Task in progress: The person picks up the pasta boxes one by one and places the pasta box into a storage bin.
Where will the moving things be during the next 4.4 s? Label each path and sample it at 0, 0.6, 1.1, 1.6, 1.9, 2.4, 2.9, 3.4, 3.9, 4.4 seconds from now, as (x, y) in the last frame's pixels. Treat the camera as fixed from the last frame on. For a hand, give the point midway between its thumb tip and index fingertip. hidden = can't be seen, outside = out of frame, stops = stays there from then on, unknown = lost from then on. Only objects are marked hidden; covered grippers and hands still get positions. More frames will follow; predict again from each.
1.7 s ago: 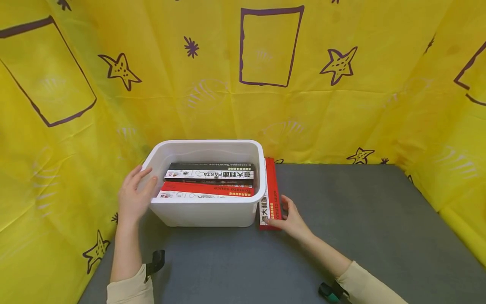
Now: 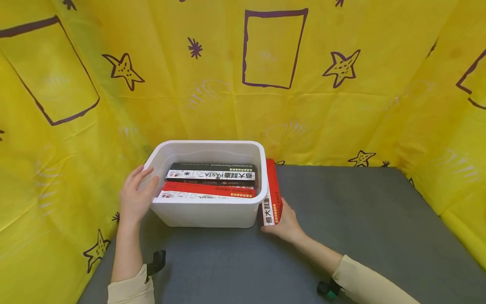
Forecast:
red and white pasta box: (273, 192) (284, 192) (292, 191) (298, 189) (301, 182) (302, 167) (272, 172) (251, 184) (235, 181) (217, 183)
right hand: (265, 215) (284, 209) (299, 203) (312, 195) (319, 191) (328, 181) (307, 181) (289, 182) (283, 173) (267, 187)

